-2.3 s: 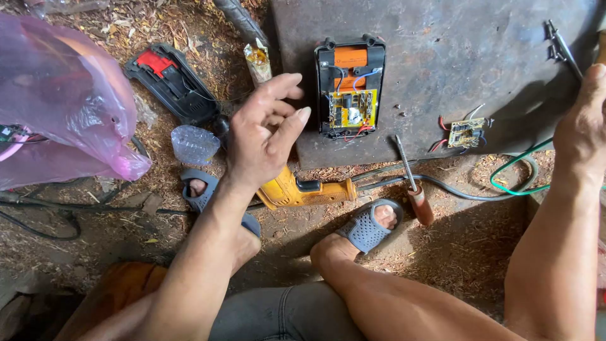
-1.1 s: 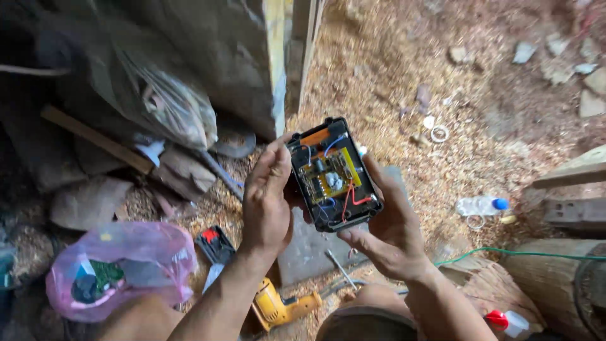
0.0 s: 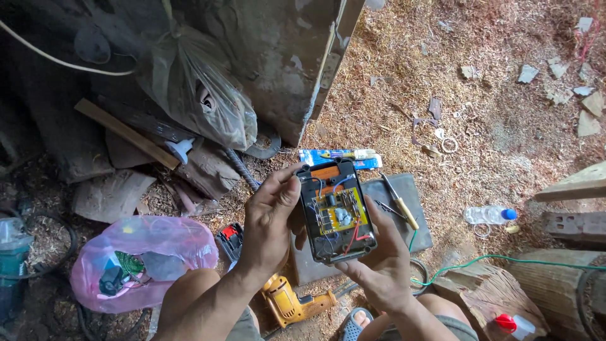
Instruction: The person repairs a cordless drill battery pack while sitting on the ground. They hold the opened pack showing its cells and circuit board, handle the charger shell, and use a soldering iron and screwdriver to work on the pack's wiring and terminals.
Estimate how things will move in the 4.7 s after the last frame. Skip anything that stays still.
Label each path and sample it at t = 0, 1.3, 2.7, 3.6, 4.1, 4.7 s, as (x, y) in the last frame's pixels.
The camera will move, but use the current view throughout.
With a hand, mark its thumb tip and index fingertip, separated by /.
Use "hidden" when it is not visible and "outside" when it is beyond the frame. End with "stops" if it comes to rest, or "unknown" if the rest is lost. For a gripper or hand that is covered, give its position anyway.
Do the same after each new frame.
left hand: (292, 185)/(307, 170) (315, 264)/(302, 161) (317, 243)/(301, 166) (325, 243)/(321, 226) (317, 227)/(316, 226) (332, 242)/(329, 236)
right hand: (340, 264)/(365, 198) (341, 276)/(370, 204) (348, 261)/(368, 196) (349, 254)/(371, 194) (351, 253)/(365, 196) (347, 271)/(369, 196)

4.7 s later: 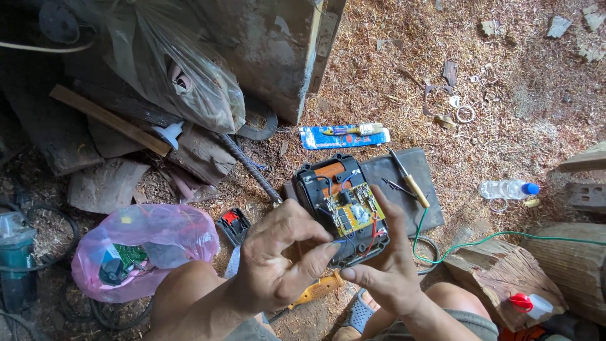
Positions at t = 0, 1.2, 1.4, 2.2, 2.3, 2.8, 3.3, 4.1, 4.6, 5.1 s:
open battery pack with orange cells and yellow circuit board: (341, 210) (336, 216) (341, 218) (334, 220) stops
left hand: (328, 247)/(324, 242) (313, 258)/(311, 253) (324, 264)/(322, 262) (320, 267)/(311, 243) (321, 266)/(310, 240) (313, 248)/(310, 231) (320, 250)/(312, 235) (321, 256)/(309, 242) (316, 258)/(317, 214) (312, 248)/(318, 220)
right hand: (346, 275)/(371, 189) (392, 267)/(374, 200) (387, 255)/(374, 198) (366, 253)/(370, 203) (366, 255)/(369, 203) (377, 250)/(367, 202) (374, 247)/(369, 205) (369, 245)/(369, 206) (372, 243)/(368, 206) (374, 238)/(367, 203)

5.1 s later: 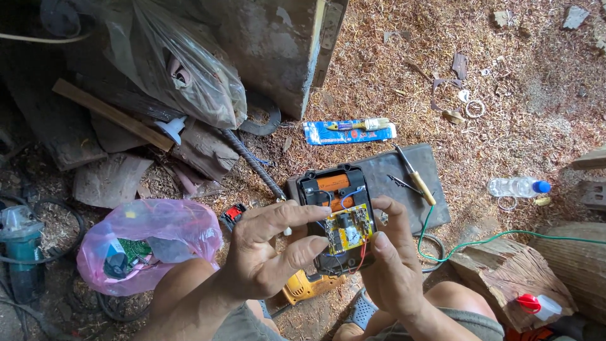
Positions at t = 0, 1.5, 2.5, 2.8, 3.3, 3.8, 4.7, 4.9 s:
open battery pack with orange cells and yellow circuit board: (336, 219) (338, 222) (346, 217) (347, 217) (345, 214) (348, 216) (355, 201) (368, 207)
left hand: (316, 245)/(323, 216) (320, 252)/(333, 233) (331, 251)/(333, 220) (334, 254)/(335, 223) (328, 254)/(330, 221) (331, 255)/(334, 223) (332, 243)/(333, 204) (276, 198)/(282, 172)
right hand: (380, 236)/(373, 200) (393, 235)/(376, 202) (389, 246)/(387, 202) (386, 251)/(387, 202) (381, 253)/(384, 201) (383, 252)/(387, 201) (388, 237)/(389, 203) (397, 235)/(398, 202)

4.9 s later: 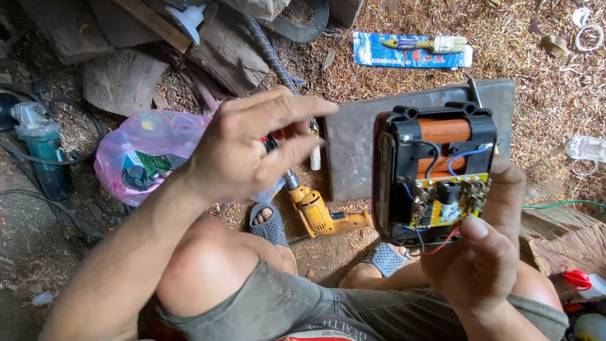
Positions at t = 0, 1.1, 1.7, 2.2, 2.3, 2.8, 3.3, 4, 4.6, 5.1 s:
open battery pack with orange cells and yellow circuit board: (434, 174) (521, 175) (478, 161) (432, 169) (433, 163) (436, 168) (353, 192) (343, 199) (342, 202) (339, 205)
black battery cover with red latch: (269, 144) (247, 122) (305, 157) (305, 248) (310, 252) (298, 255) (191, 255) (199, 267) (217, 268) (221, 267)
left hand: (310, 143)/(324, 109) (234, 124)/(226, 119) (266, 161)/(260, 122) (293, 271)/(297, 280) (290, 281)/(303, 299) (281, 267)/(267, 240) (141, 192)/(188, 206) (171, 233)/(221, 215) (209, 231)/(232, 221) (208, 230)/(233, 219)
right hand: (473, 221)/(480, 175) (553, 234)/(545, 185) (512, 197)/(516, 161) (465, 197)/(469, 153) (467, 192)/(471, 150) (462, 201)/(484, 157) (392, 209)/(388, 175) (380, 216)/(375, 173) (375, 218)/(372, 174) (372, 222)/(370, 178)

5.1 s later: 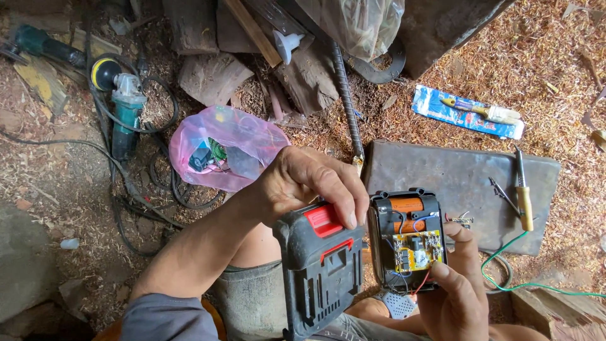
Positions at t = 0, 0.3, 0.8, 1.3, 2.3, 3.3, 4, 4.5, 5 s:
open battery pack with orange cells and yellow circuit board: (408, 242) (408, 242) (409, 243) (409, 242) (481, 255) (401, 199) (408, 171) stops
black battery cover with red latch: (320, 265) (315, 265) (315, 265) (334, 180) (331, 154) (328, 140) stops
soldering iron with wooden handle and green cord: (523, 189) (523, 189) (523, 189) (523, 189) (523, 189) (523, 189) (523, 189) (521, 183) (461, 231)
left hand: (326, 228)/(341, 224) (299, 218)/(339, 218) (303, 223)/(337, 222) (291, 142)/(333, 136) (322, 136)/(332, 134) (403, 208)/(398, 169) (401, 182)/(395, 167) (418, 187)/(416, 181) (418, 186)/(417, 180)
right hand: (440, 267)/(442, 224) (440, 267)/(439, 225) (440, 268)/(440, 227) (455, 273)/(455, 229) (502, 285)/(519, 254) (416, 216)/(431, 195) (495, 192)/(502, 180) (533, 197)/(520, 195) (460, 246)/(471, 237)

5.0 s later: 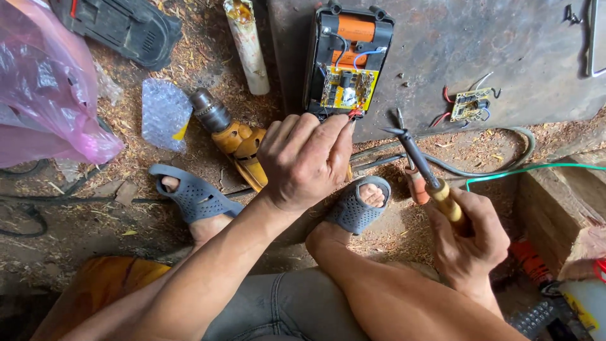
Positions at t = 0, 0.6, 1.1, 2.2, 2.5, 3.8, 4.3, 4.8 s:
soldering iron with wooden handle and green cord: (437, 188) (419, 173) (418, 172) (435, 179) (422, 172) (428, 169) (433, 174) (476, 181)
left hand: (349, 124)/(344, 115) (346, 124)/(340, 120) (347, 125)/(340, 122) (339, 148)/(328, 132) (322, 120)/(307, 114) (317, 115)/(309, 112) (317, 116)/(308, 114) (332, 132)/(326, 131)
right hand: (431, 204)/(454, 193) (412, 188)/(433, 174) (410, 188)/(431, 173) (433, 196)/(453, 181) (424, 190)/(437, 173) (429, 194)/(425, 185) (433, 195)/(433, 188) (462, 207)/(477, 189)

